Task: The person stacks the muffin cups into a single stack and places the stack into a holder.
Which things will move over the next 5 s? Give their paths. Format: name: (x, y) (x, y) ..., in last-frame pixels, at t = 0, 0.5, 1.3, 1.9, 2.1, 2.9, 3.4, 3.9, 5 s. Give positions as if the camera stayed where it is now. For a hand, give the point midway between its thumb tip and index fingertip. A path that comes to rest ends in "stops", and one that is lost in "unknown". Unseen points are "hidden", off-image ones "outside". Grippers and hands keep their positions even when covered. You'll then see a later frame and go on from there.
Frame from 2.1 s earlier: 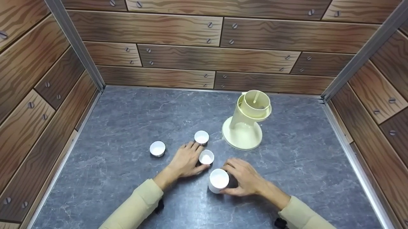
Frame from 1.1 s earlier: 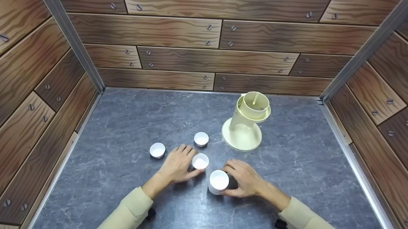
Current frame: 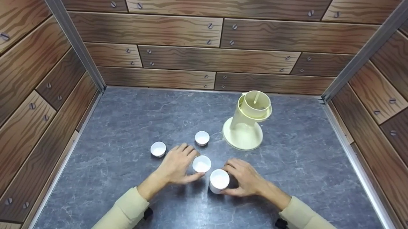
white muffin cup: (201, 164) (205, 164) (213, 171) (219, 176) (220, 176) (220, 178) (220, 178) (220, 179) hidden
left hand: (208, 166) (211, 167) (220, 173) (225, 178) (226, 179) (225, 179) (226, 180) (226, 180) (221, 175)

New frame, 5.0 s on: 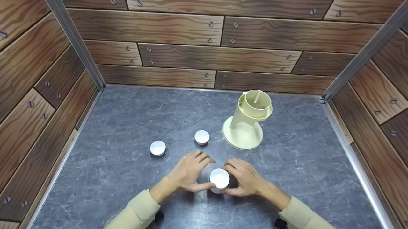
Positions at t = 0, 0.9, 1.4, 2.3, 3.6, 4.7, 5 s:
left hand: (221, 175) (212, 156) (209, 147) (210, 142) (209, 140) (208, 143) (209, 144)

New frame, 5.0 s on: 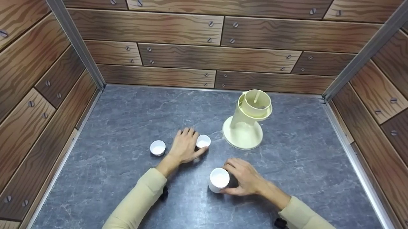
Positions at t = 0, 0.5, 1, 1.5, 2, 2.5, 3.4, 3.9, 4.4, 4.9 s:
white muffin cup: (203, 142) (203, 145) (202, 149) (201, 152) (204, 157) (210, 164) (220, 175) stops
left hand: (209, 144) (208, 146) (208, 151) (206, 154) (209, 159) (216, 167) (225, 177) stops

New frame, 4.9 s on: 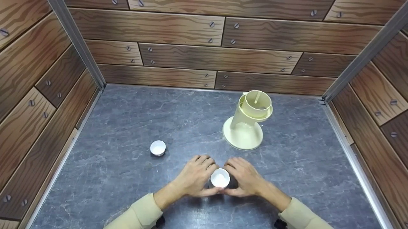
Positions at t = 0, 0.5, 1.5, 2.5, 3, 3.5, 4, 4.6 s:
left hand: (225, 180) (224, 180) (207, 170) (182, 154) (173, 149) (170, 147) stops

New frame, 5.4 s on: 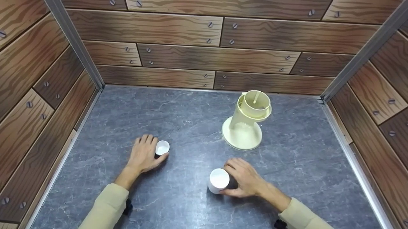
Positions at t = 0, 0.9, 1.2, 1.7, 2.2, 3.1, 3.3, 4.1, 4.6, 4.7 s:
white muffin cup: (162, 148) (173, 149) (177, 151) (185, 155) (192, 159) (204, 164) (206, 165) (214, 172) (217, 175) (217, 176)
left hand: (170, 150) (181, 151) (185, 152) (193, 157) (201, 161) (213, 167) (215, 167) (223, 174) (225, 178) (225, 178)

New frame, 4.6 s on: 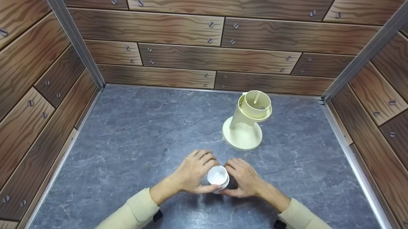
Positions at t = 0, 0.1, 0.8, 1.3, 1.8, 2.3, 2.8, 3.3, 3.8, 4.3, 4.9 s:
stack of white muffin cups: (220, 184) (220, 184) (219, 182) (219, 181) (219, 180) (219, 180) (219, 180) (219, 179) (222, 172) (226, 161) (234, 148)
left hand: (225, 177) (225, 178) (226, 179) (226, 180) (225, 180) (223, 181) (223, 181) (223, 180) (224, 173) (227, 163) (234, 151)
right hand: (226, 182) (226, 182) (226, 182) (227, 182) (227, 183) (225, 185) (223, 185) (223, 184) (225, 177) (230, 167) (237, 154)

